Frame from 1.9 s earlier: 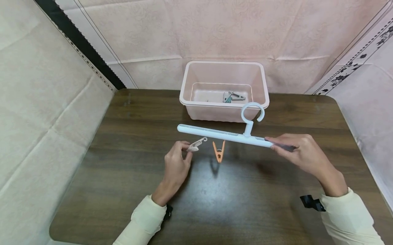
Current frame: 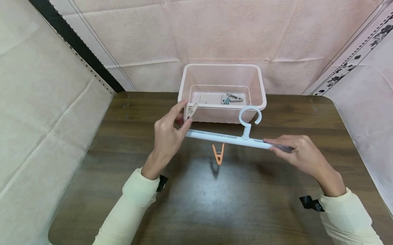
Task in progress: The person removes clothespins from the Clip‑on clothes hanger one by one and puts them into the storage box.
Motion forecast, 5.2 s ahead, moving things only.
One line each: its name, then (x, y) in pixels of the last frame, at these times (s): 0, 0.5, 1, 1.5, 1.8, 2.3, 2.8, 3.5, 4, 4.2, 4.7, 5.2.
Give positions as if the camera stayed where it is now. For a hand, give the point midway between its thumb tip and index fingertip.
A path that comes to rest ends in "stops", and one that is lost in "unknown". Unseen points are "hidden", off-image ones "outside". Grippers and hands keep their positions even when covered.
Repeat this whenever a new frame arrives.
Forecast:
pale pinkish-white clothespin: (191, 112) (191, 97) (198, 90) (197, 91) (205, 102) stops
left hand: (188, 110) (188, 97) (194, 88) (197, 88) (197, 88) (195, 87) (198, 94) (197, 122) (210, 146) (213, 147) (217, 146) (218, 147)

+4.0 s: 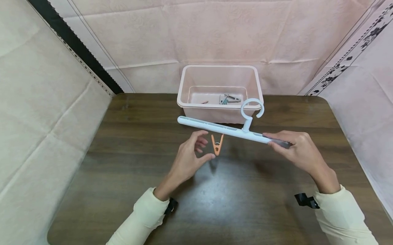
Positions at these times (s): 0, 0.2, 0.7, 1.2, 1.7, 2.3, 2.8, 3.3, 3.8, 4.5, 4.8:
light blue clothes hanger: (245, 134) (245, 134) (245, 135) (243, 135) (242, 136) (242, 136) (240, 138) (239, 138) stops
orange clothespin: (217, 146) (217, 146) (220, 146) (220, 146) (216, 144) (215, 143) (213, 143) (215, 140) (213, 139) (210, 140) (209, 142)
right hand: (266, 140) (266, 140) (266, 141) (265, 141) (263, 141) (262, 143) (261, 144) stops

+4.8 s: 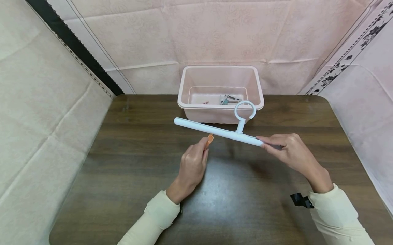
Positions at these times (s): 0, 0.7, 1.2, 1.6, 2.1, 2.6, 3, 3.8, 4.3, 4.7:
light blue clothes hanger: (238, 136) (238, 137) (241, 134) (241, 138) (241, 139) (243, 141) (244, 142) (244, 145) (241, 145) (237, 146)
orange clothespin: (209, 141) (208, 144) (210, 144) (206, 130) (201, 110) (197, 98) (199, 90) (201, 90) (201, 104) hidden
left hand: (207, 144) (210, 145) (210, 147) (208, 133) (200, 109) (198, 99) (199, 92) (198, 90) (196, 90) (196, 98)
right hand: (259, 143) (259, 143) (262, 141) (262, 144) (262, 145) (263, 146) (264, 148) (264, 152) (260, 152) (257, 151)

